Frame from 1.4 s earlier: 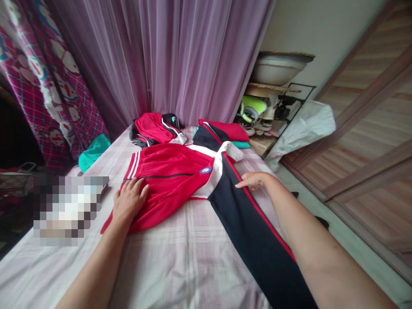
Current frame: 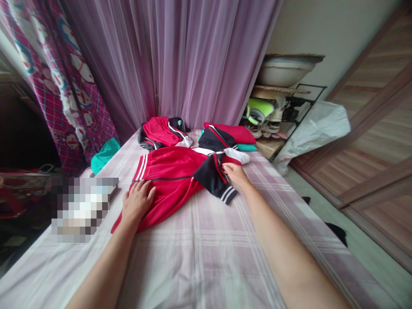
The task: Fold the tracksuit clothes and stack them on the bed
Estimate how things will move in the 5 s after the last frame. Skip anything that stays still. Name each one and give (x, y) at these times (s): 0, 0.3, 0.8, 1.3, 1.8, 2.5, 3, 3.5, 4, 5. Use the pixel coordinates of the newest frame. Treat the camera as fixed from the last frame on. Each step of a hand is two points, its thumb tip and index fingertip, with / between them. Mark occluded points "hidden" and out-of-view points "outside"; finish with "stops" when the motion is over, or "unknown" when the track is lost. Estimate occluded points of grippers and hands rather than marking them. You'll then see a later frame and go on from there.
red, navy and white tracksuit jacket: (185, 177) (185, 177) (187, 173) (184, 175) (182, 178) (207, 183) (205, 188) (191, 186) (191, 185) (196, 189)
left hand: (153, 188)/(151, 181) (153, 188)/(151, 181) (188, 188)/(181, 164) (130, 149)/(131, 149) (102, 141)/(99, 134) (158, 143)/(162, 141) (204, 139)/(204, 142) (159, 235)/(165, 229) (155, 219)/(163, 209) (131, 226)/(133, 226)
right hand: (220, 167)/(219, 166) (225, 187)/(224, 177) (220, 161)/(216, 155) (223, 155)/(219, 145) (209, 159)/(211, 156) (268, 205)/(269, 208) (198, 156)/(196, 148) (232, 176)/(228, 175) (230, 200)/(222, 197) (252, 202)/(249, 202)

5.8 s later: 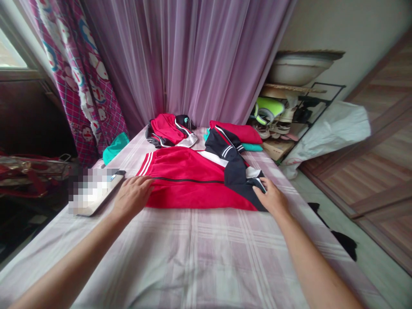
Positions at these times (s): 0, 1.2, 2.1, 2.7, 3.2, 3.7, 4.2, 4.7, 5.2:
left hand: (156, 187)/(157, 183) (167, 197)/(170, 187) (134, 180)/(133, 175) (172, 197)/(173, 186) (173, 197)/(172, 186) (176, 198)/(173, 187) (174, 204)/(174, 192) (165, 196)/(166, 189) (157, 187)/(155, 185)
right hand: (254, 184)/(258, 178) (231, 192)/(231, 182) (237, 192)/(239, 183) (217, 203)/(213, 191) (251, 190)/(247, 184) (200, 200)/(198, 187) (222, 204)/(219, 198) (227, 203)/(225, 204) (229, 195)/(226, 186)

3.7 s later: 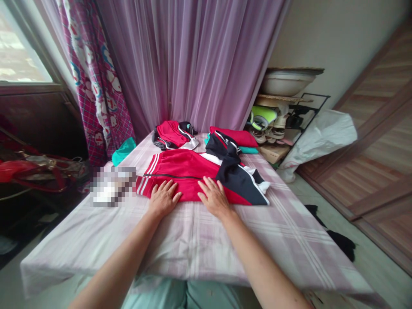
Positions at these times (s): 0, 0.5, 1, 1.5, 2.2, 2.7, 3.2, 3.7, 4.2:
left hand: (180, 192)/(178, 184) (179, 197)/(178, 188) (171, 190)/(171, 185) (163, 183)/(161, 181) (175, 184)/(174, 182) (182, 195)/(182, 186) (168, 187)/(170, 180) (157, 187)/(158, 181) (157, 186)/(157, 181)
right hand: (201, 193)/(200, 183) (221, 198)/(218, 194) (225, 196)/(224, 199) (227, 190)/(225, 183) (210, 186)/(207, 179) (233, 196)/(229, 186) (241, 196)/(239, 187) stops

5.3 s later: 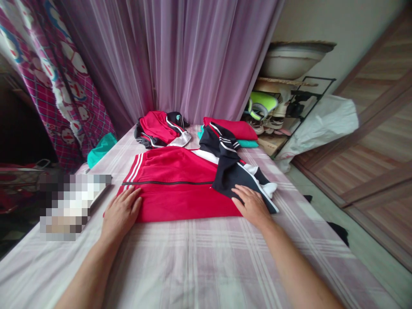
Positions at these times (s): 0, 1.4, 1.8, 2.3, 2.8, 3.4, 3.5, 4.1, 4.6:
left hand: (139, 198)/(141, 190) (154, 200)/(155, 188) (175, 211)/(177, 197) (163, 205)/(163, 195) stops
right hand: (234, 198)/(230, 191) (202, 192)/(200, 194) (202, 192)/(200, 195) (212, 191)/(211, 195) (230, 184)/(231, 192) (225, 187)/(227, 196) (224, 188)/(226, 196) (220, 189)/(222, 197) (235, 161)/(236, 153)

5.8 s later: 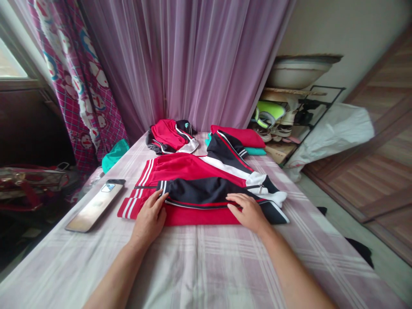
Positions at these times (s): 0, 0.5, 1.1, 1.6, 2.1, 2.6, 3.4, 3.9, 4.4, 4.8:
red, navy and white tracksuit jacket: (201, 189) (204, 188) (205, 190) (202, 188) (205, 188) (213, 189) (202, 188) stops
left hand: (163, 206)/(169, 194) (160, 197)/(161, 195) (152, 208)/(156, 205) (183, 182)/(183, 183) (220, 175)/(216, 180) (210, 188)/(209, 181) (174, 203)/(173, 195) (155, 204)/(150, 197) (150, 196)/(149, 194) (163, 217)/(165, 203)
right hand: (230, 205)/(224, 199) (255, 200)/(246, 199) (259, 204)/(248, 203) (254, 196)/(252, 195) (258, 198)/(255, 199) (249, 193)/(244, 185) (247, 204)/(246, 195) (250, 205)/(248, 198) stops

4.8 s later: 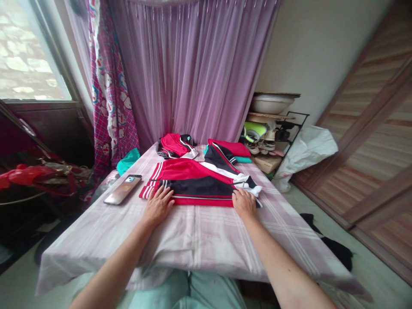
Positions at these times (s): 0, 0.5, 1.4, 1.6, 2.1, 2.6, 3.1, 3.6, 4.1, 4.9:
red, navy and white tracksuit jacket: (198, 182) (197, 182) (201, 183) (202, 191) (199, 192) (197, 192) (198, 192) (196, 191) (198, 192) (200, 194)
left hand: (171, 199)/(172, 190) (173, 202)/(173, 192) (157, 198)/(170, 192) (152, 205)/(165, 200) (172, 196)/(174, 194) (180, 199)/(180, 192) (180, 201)/(180, 193) (181, 201)/(180, 193) (180, 200)/(179, 192) (177, 199)/(179, 197)
right hand: (234, 194)/(232, 192) (204, 199)/(202, 190) (243, 202)/(235, 201) (247, 211)/(240, 212) (212, 195)/(208, 189) (208, 196)/(209, 189) (218, 197)/(219, 189) (200, 202)/(201, 193) (225, 202)/(224, 194) (233, 201)/(228, 199)

